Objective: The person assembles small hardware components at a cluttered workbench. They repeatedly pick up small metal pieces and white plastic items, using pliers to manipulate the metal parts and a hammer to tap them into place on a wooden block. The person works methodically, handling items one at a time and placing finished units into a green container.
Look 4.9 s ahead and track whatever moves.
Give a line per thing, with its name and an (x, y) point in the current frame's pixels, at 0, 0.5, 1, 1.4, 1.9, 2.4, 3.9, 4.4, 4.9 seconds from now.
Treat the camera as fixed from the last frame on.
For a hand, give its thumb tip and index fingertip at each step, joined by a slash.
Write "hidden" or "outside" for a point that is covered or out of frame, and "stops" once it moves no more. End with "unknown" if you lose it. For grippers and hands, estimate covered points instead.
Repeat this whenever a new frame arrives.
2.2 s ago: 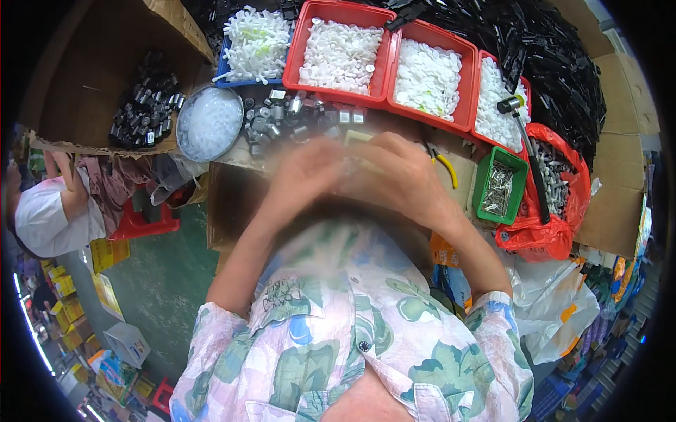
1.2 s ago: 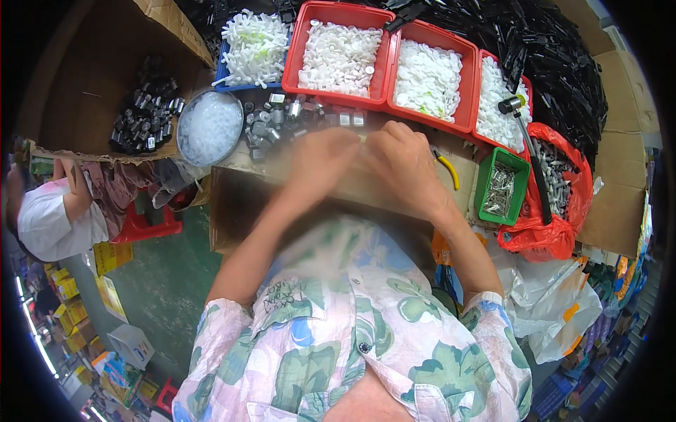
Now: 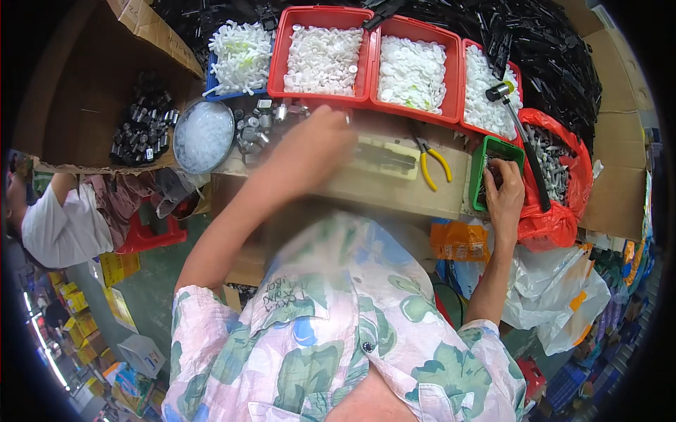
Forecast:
thin metal pin: hidden hidden hidden hidden hidden hidden (488, 158) (401, 142) (398, 144)
left hand: (344, 153)/(350, 136) (346, 154)/(350, 140) (340, 156)/(342, 138) (334, 159)/(334, 145) (335, 160)/(337, 144) (335, 166)/(341, 149) (341, 62)/(343, 59) (384, 143)/(384, 139) (384, 143)/(384, 140)
right hand: (489, 170)/(495, 163) (489, 170)/(495, 162) (472, 163)/(477, 151) (354, 157)/(358, 139) (356, 156)/(359, 143) (358, 158)/(359, 141) (492, 166)/(494, 160) (408, 150)/(410, 142) (406, 155)/(409, 147)

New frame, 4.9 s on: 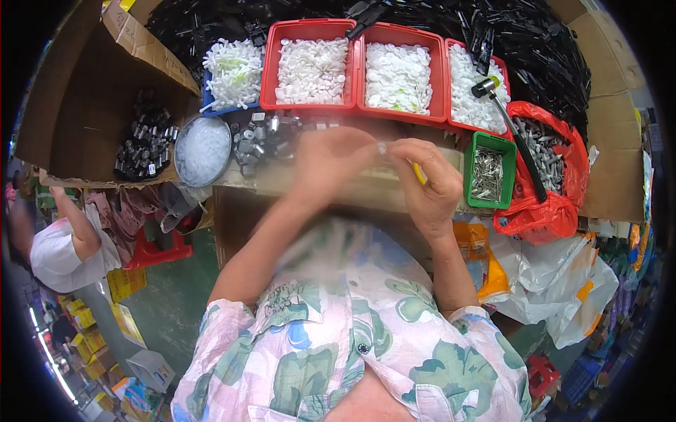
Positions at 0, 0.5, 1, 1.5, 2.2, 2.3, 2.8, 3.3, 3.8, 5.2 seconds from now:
small white plastic gear: (381, 149) (382, 149) (375, 165) (360, 158) hidden hidden hidden hidden hidden hidden
small white plastic gear: hidden hidden hidden hidden hidden hidden hidden hidden (410, 123) (394, 146)
thin metal pin: hidden hidden hidden hidden hidden hidden hidden (482, 164) (420, 126) (397, 144)
left hand: (372, 147)/(372, 144) (374, 152)/(375, 147) (373, 177)/(373, 156) (348, 182)/(349, 153) (350, 184)/(353, 160) (351, 183)/(355, 160) (375, 112)/(375, 104) (383, 91)/(382, 87) (408, 120)/(405, 118) (382, 138)/(384, 134)
right hand: (394, 156)/(394, 148) (389, 161)/(394, 149) (380, 163)/(383, 159) (369, 161)/(369, 153) (368, 157)/(370, 150) (374, 158)/(376, 150) (485, 170)/(489, 163) (487, 168)/(487, 161) (428, 130)/(429, 121) (401, 146)/(401, 140)

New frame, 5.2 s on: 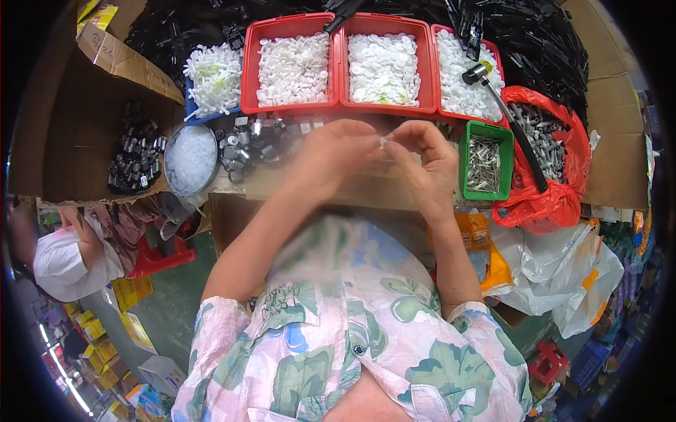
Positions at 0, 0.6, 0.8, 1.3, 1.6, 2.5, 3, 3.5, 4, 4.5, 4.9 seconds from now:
small white plastic gear: (382, 141) (365, 149) (364, 152) hidden hidden hidden hidden hidden hidden hidden hidden
small white plastic gear: hidden hidden hidden hidden hidden hidden hidden (442, 128) (435, 134) (411, 147) (393, 147)
thin metal pin: hidden hidden hidden hidden hidden hidden (479, 149) (449, 127) (438, 135) hidden hidden
left hand: (370, 134)/(372, 129) (359, 153)/(357, 141) (356, 157)/(355, 144) (343, 178)/(345, 167) (346, 181)/(350, 165) (436, 108)/(435, 99) (446, 112)/(441, 107) (432, 130)/(428, 127) (420, 142)/(422, 133) (408, 162)/(406, 138) (391, 163)/(389, 140)
right hand: (389, 142)/(390, 135) (374, 156)/(376, 147) (373, 158)/(373, 151) (360, 159)/(361, 154) (362, 160)/(363, 153) (479, 164)/(481, 159) (482, 158)/(484, 152) (450, 134)/(455, 124) (437, 141)/(440, 131) (420, 153)/(423, 142) (400, 156)/(401, 148)

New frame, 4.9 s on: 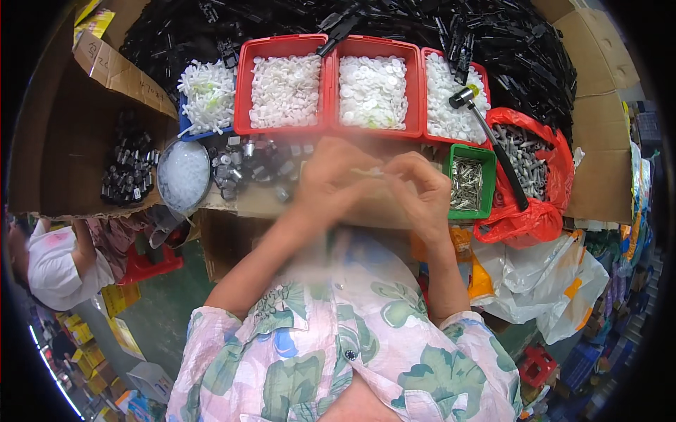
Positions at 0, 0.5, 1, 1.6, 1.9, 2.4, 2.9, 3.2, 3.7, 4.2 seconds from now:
small white plastic gear: (377, 171) (349, 174) hidden hidden hidden hidden hidden hidden hidden hidden
left hand: (375, 186)/(374, 165) (334, 200)/(333, 180) (340, 201)/(343, 185) (330, 197)/(337, 183) (328, 199)/(335, 183) (323, 196)/(331, 183) (325, 201)/(337, 185) (245, 130)/(235, 122) (222, 108)/(214, 101) (217, 95)/(210, 90)
right hand: (384, 179)/(385, 172) (359, 179)/(362, 175) (355, 181)/(355, 178) (511, 154)/(512, 148) (534, 169)/(538, 164) (532, 165)/(536, 163) (543, 160)/(545, 162) (545, 160)/(546, 160) (538, 164)/(540, 163) (536, 157)/(538, 155)

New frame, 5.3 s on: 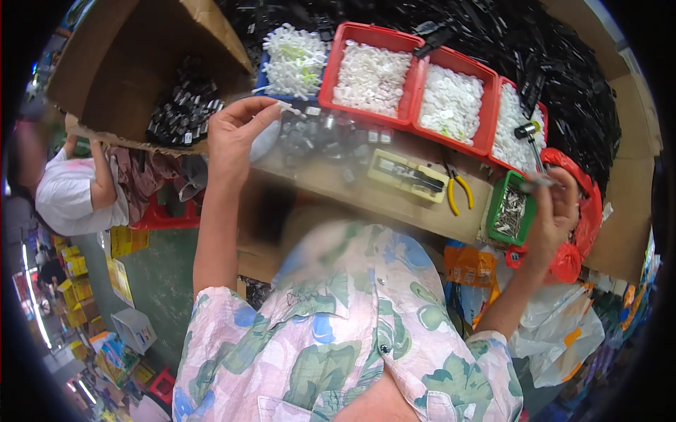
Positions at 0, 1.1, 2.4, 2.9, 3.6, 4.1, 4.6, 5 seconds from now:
long black plastic cover: hidden hidden hidden hidden hidden (529, 101) (505, 119) (456, 146)
white plastic stem: (287, 108) (405, 144) (418, 173) (415, 174) hidden hidden hidden hidden
gray cylindrical part: (539, 180) (438, 158) (440, 185) (435, 183) hidden hidden hidden hidden
left hand: (276, 110)/(275, 102) (392, 145)/(395, 143) (402, 175)/(406, 165) (399, 181)/(407, 160) (408, 181)/(412, 173) (408, 178)/(410, 169) (445, 168)/(448, 148) (430, 168)/(433, 154)
right hand: (540, 183)/(547, 170) (448, 161)/(449, 146) (449, 187)/(452, 182) (446, 184)/(448, 182) (438, 189)/(447, 184) (520, 110)/(532, 113) (504, 148)/(500, 146) (456, 179)/(473, 156)

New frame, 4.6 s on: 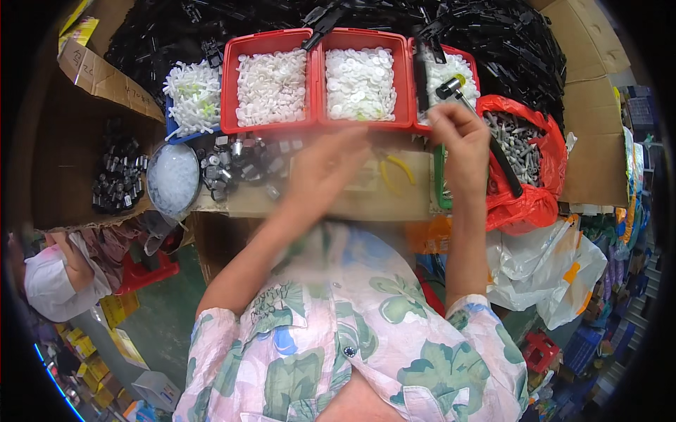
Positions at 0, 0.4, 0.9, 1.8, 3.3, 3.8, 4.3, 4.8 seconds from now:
small hammer with black handle: (488, 132) (488, 132) (488, 132) (485, 134) (491, 148) (492, 143) (490, 149) (490, 149)
long black plastic cover: (421, 82) (370, 130) (335, 173) (344, 174) hidden (317, 120) (291, 102) (281, 104)
long black plastic housing: hidden hidden hidden hidden hidden (317, 125) (291, 105) (281, 108)
left hand: (365, 156)/(365, 134) (349, 162)/(351, 144) (302, 139)/(307, 127) (332, 189)/(335, 167) (331, 181)/(343, 155) (303, 136)/(309, 106) (285, 114)/(284, 91) (278, 131)/(271, 108)
right hand: (428, 114)/(424, 113) (380, 165)/(389, 135) (360, 184)/(361, 161) (464, 122)/(473, 110) (487, 145)/(491, 132) (486, 134)/(493, 123) (371, 149)/(360, 141) (351, 150)/(356, 150)

